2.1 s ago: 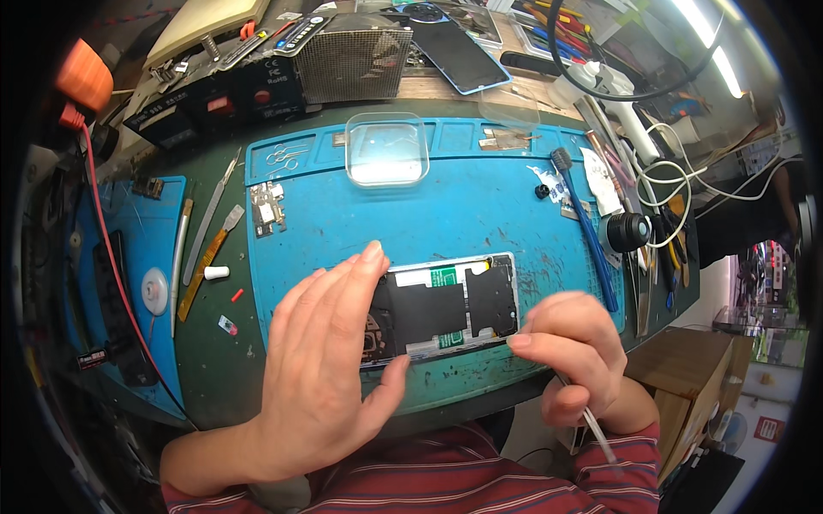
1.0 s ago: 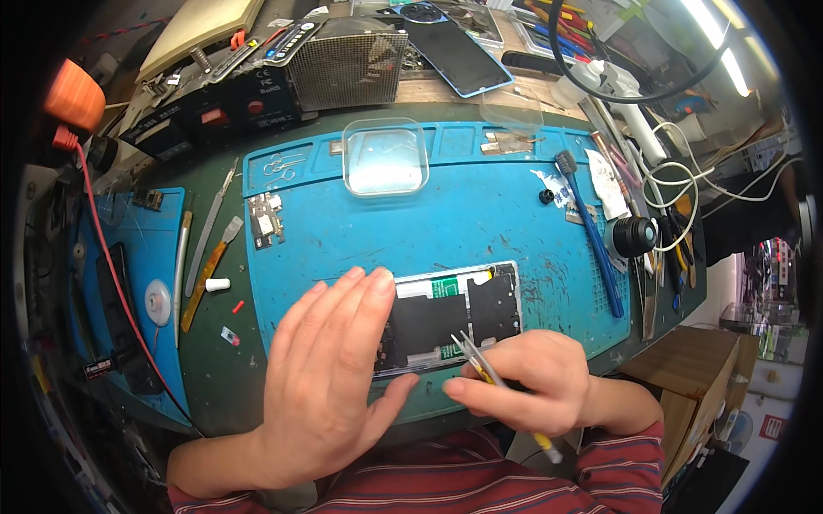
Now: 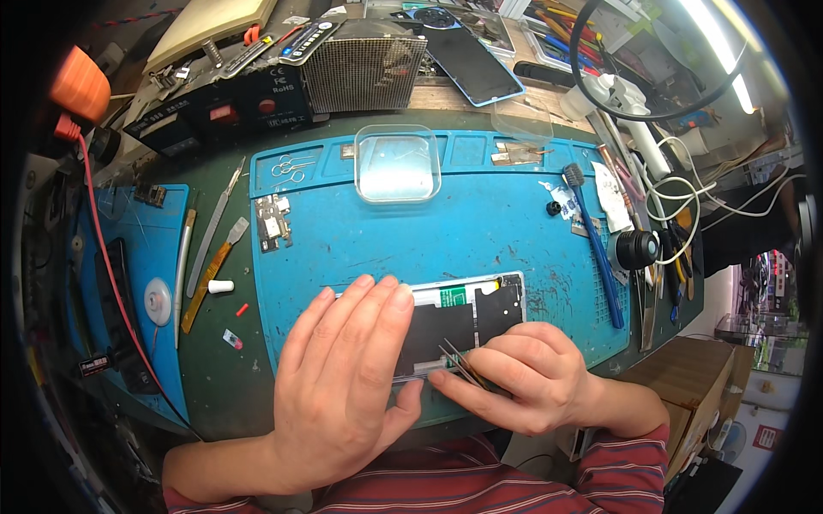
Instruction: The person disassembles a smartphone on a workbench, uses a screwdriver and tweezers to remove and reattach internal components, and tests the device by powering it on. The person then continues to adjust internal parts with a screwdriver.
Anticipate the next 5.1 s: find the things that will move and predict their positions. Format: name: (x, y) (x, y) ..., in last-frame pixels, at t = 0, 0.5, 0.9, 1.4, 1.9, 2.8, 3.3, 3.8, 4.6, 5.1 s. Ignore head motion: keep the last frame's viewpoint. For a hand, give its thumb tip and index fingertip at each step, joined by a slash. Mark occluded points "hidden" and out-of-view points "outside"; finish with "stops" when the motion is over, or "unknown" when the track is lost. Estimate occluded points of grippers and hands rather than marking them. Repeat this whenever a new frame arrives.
metal tweezers with yellow end: (471, 370) (463, 371) (462, 370) (467, 371) (452, 372) (499, 404) stops
right hand: (478, 384)/(443, 371) (473, 383)/(442, 374) (471, 383)/(442, 372) (477, 383)/(444, 370) (469, 385)/(439, 373) (464, 415)/(460, 395) stops

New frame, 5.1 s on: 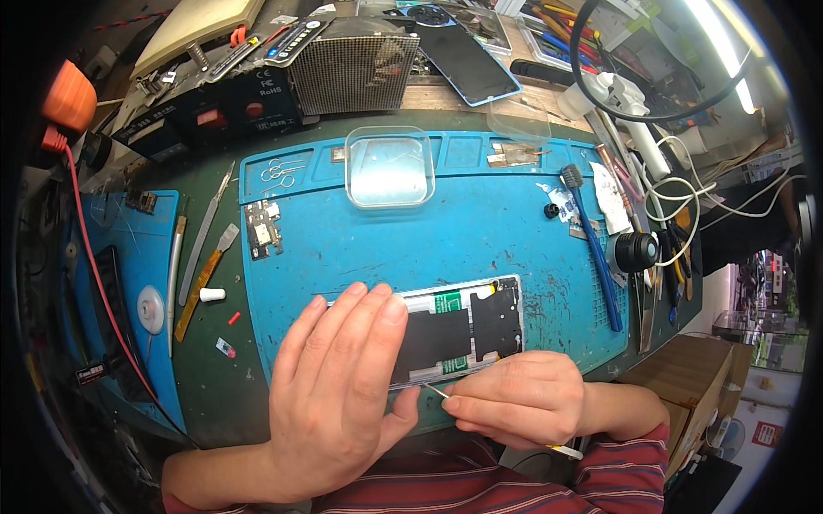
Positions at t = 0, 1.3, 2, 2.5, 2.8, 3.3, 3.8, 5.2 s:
smartphone with back cover removed: (428, 334) (428, 334) (427, 333) (425, 333) (424, 333) (424, 334) (424, 333) (286, 324)
metal tweezers with yellow end: (492, 415) (492, 417) (537, 391) (534, 400) (533, 405) (502, 416) (503, 418) (586, 361)
left hand: (398, 382)/(402, 298) (398, 386)/(391, 293) (394, 382)/(402, 299) (394, 381)/(399, 290) (393, 381)/(401, 293) (393, 382)/(401, 291) (392, 381)/(400, 291) (162, 441)/(329, 213)
right hand: (459, 417)/(454, 400) (451, 421)/(444, 404) (478, 394)/(473, 377) unknown

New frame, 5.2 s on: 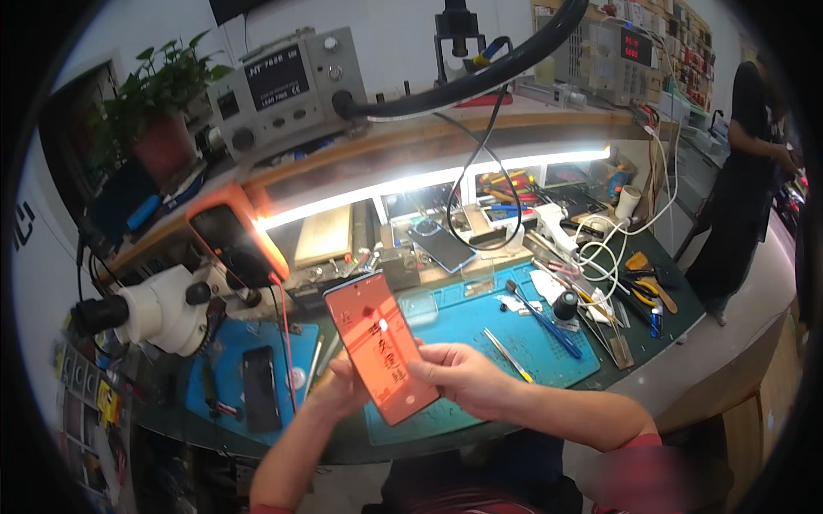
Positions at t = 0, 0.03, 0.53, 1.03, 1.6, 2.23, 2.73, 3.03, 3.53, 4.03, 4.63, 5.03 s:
smartphone with back cover removed: (381, 347) (376, 346) (361, 340) (366, 345) (370, 346) stops
left hand: (331, 362)/(396, 322) (328, 359)/(401, 323) (308, 336)/(386, 333) (320, 339)/(394, 338) (327, 344)/(399, 340) (330, 345)/(398, 344) (332, 349)/(402, 347) (329, 348)/(402, 346) (332, 348)/(404, 346) (326, 350)/(403, 347) stops
right hand: (412, 360)/(390, 363) (408, 359)/(386, 362) (430, 334)/(419, 349) (453, 330)/(463, 329) (481, 342)/(478, 319) (476, 335)/(471, 312) stops

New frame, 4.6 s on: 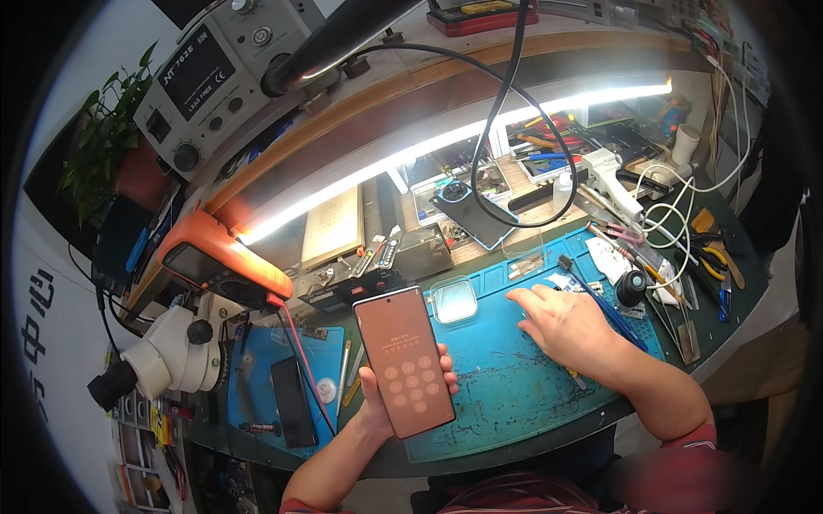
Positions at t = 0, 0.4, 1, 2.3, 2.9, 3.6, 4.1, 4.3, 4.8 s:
smartphone with back cover removed: (404, 362) (399, 363) (397, 359) (512, 394) stops
green rotary tool: (244, 397) (244, 397) (244, 397) (244, 397) (244, 397) (244, 397) (248, 475) (257, 482) (391, 493)
black cylindrical magnifier lens: (631, 288) (631, 288) (631, 288) (631, 288) (709, 199) hidden hidden hidden hidden
left hand: (346, 373)/(440, 347) (340, 378)/(437, 344) (344, 372)/(431, 338) outside/(484, 486) (418, 487)/(404, 464) (246, 410)/(231, 406) (228, 452)/(228, 445) (283, 483)/(269, 470) (405, 501)/(385, 481)
right hand: (522, 326)/(516, 298) (521, 301)/(516, 267) (526, 306)/(526, 276) (546, 345)/(536, 324) (703, 208)/(711, 181) (727, 227)/(729, 202) (688, 357)/(692, 331) (564, 454)/(558, 448) (386, 499)/(377, 480)

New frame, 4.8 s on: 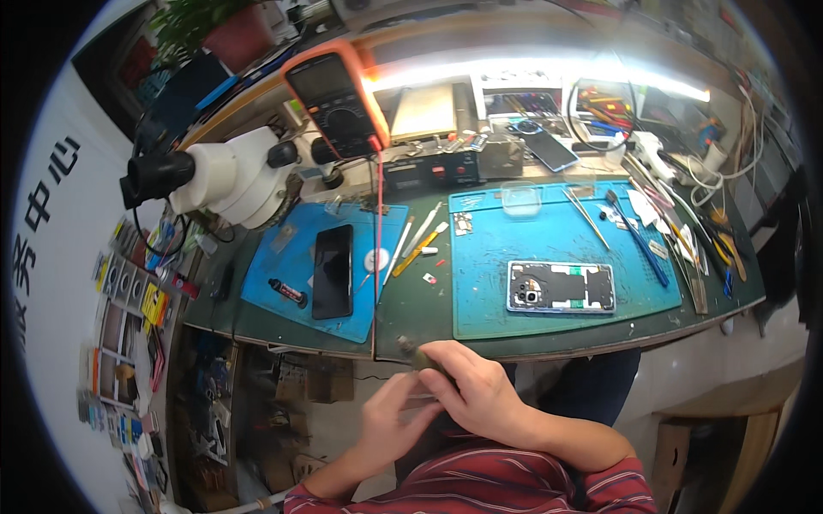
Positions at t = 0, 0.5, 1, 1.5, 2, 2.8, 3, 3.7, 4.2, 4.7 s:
smartphone with back cover removed: (561, 287) (561, 287) (561, 287) (561, 287) (559, 290) (569, 281) (552, 281) (555, 311) (556, 318) (564, 316)
green rotary tool: (433, 366) (436, 382) (468, 390) (529, 398) (693, 403) (630, 263) (626, 291) (633, 406) (620, 397) (617, 394)
left hand: (429, 397)/(415, 367) (411, 382)/(414, 359) (442, 396)/(433, 322) (487, 405)/(488, 321) (492, 326)/(506, 242) (505, 319)/(487, 218) (521, 305)/(519, 276) (519, 314)/(525, 285) (501, 376)/(495, 304) (524, 382)/(495, 308)
right hand: (422, 378)/(420, 352) (433, 396)/(432, 371) (461, 400)/(446, 389) (525, 405)/(497, 397) (676, 413)/(699, 376) (602, 286)/(616, 269) (586, 310)/(599, 295) (614, 431)/(636, 387) (610, 421)/(626, 381) (616, 418)/(623, 385)

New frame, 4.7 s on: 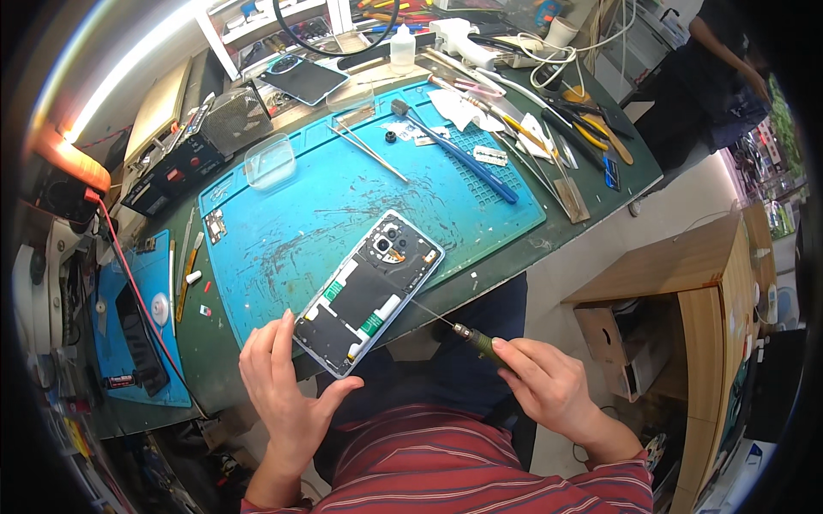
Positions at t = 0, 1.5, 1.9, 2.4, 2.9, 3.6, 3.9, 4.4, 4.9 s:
green rotary tool: (492, 351) (487, 350) (480, 353) (464, 366) (459, 370) (445, 391) (443, 394) (430, 400) (433, 407)
left hand: (364, 380)/(283, 315) (363, 376)/(275, 314) (364, 376)/(274, 314) (363, 377)/(273, 314) (363, 377)/(273, 314) (364, 374)/(276, 312) (369, 376)/(277, 312) (364, 377)/(279, 313) (350, 370)/(275, 312)
right hand: (505, 371)/(495, 341) (498, 369)/(489, 341) (494, 372)/(484, 345) (487, 384)/(467, 361) (481, 389)/(459, 368) (475, 408)/(448, 386) (470, 411)/(445, 391) (446, 412)/(428, 395) (444, 420)/(434, 401)

